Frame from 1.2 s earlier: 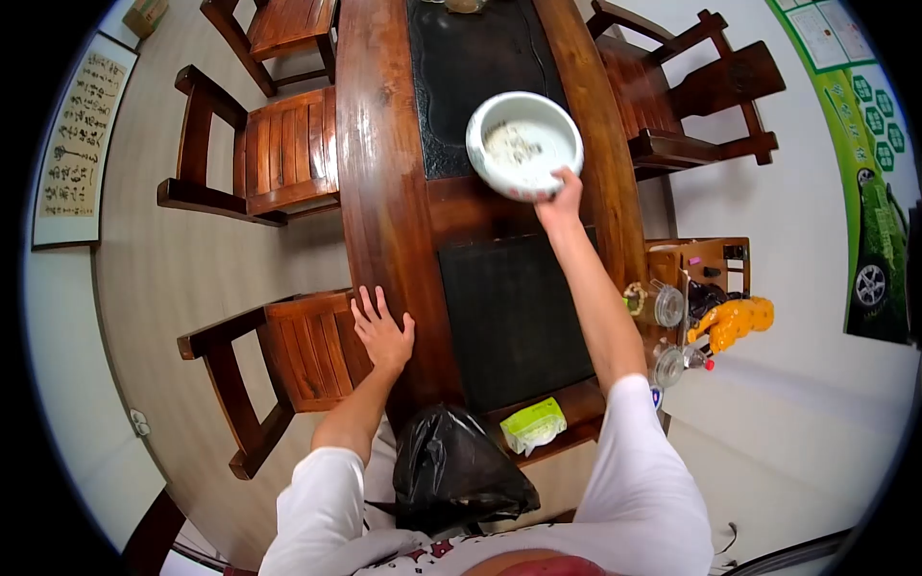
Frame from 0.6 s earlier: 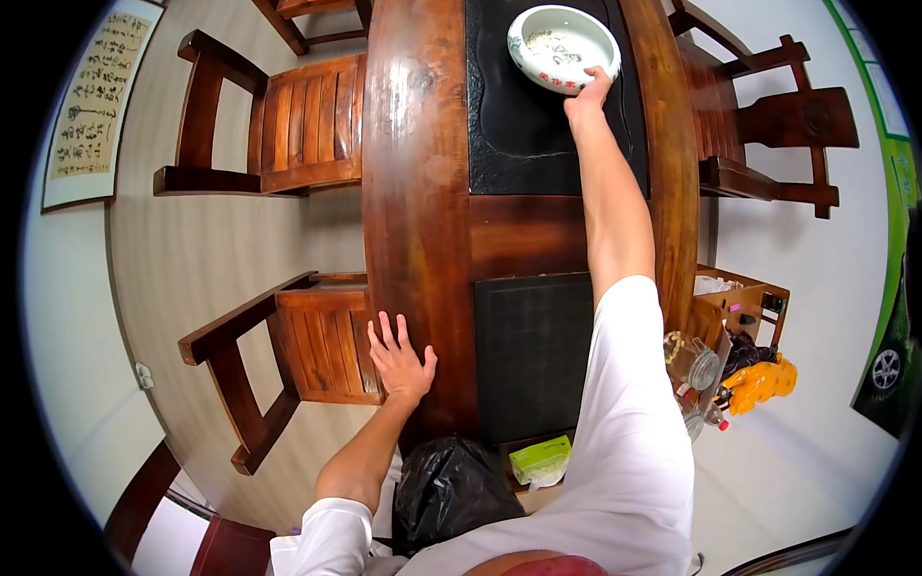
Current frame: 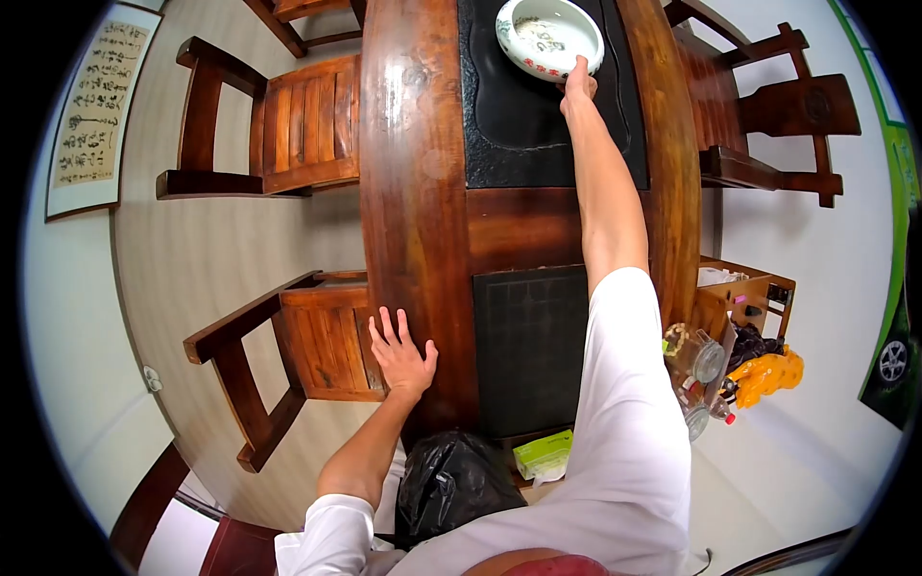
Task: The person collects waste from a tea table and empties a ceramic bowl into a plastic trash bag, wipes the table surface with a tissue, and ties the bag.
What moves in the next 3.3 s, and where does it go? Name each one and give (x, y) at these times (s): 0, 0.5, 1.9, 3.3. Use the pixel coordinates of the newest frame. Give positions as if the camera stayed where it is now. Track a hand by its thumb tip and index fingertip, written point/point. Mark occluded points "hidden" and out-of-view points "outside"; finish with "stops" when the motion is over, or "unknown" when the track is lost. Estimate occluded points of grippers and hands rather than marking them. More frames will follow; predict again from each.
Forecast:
white ceramic bowl: (549, 37) (577, 56) hidden hidden
black plastic trash bag: (455, 485) (455, 485) (476, 534) (384, 558)
right hand: (579, 52)/(569, 70) (577, 343)/(580, 319) (552, 558)/(541, 559) (549, 474)/(548, 466)

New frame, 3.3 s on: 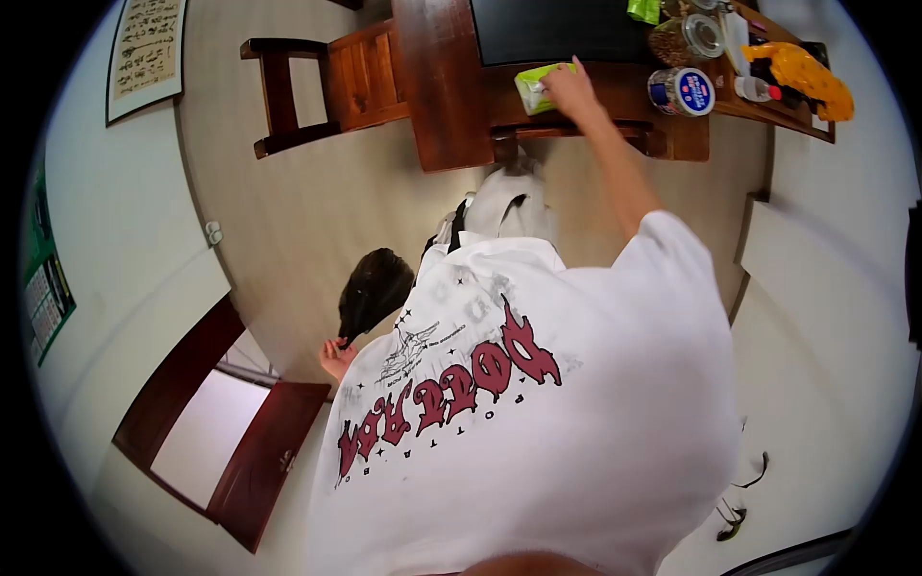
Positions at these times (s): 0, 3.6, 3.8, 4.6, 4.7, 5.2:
black plastic trash bag: (375, 291) hidden (398, 275) (384, 347) (383, 344) (380, 298)
green tissue pack: (543, 88) (543, 43) stops
crumpled white tissue: hidden (472, 103) (508, 142) (367, 334) (370, 332) hidden
right hand: (545, 83)/(543, 75) (469, 89)/(471, 99) (507, 132)/(510, 154) (373, 335)/(358, 335) (377, 334)/(361, 331) (379, 257)/(377, 250)

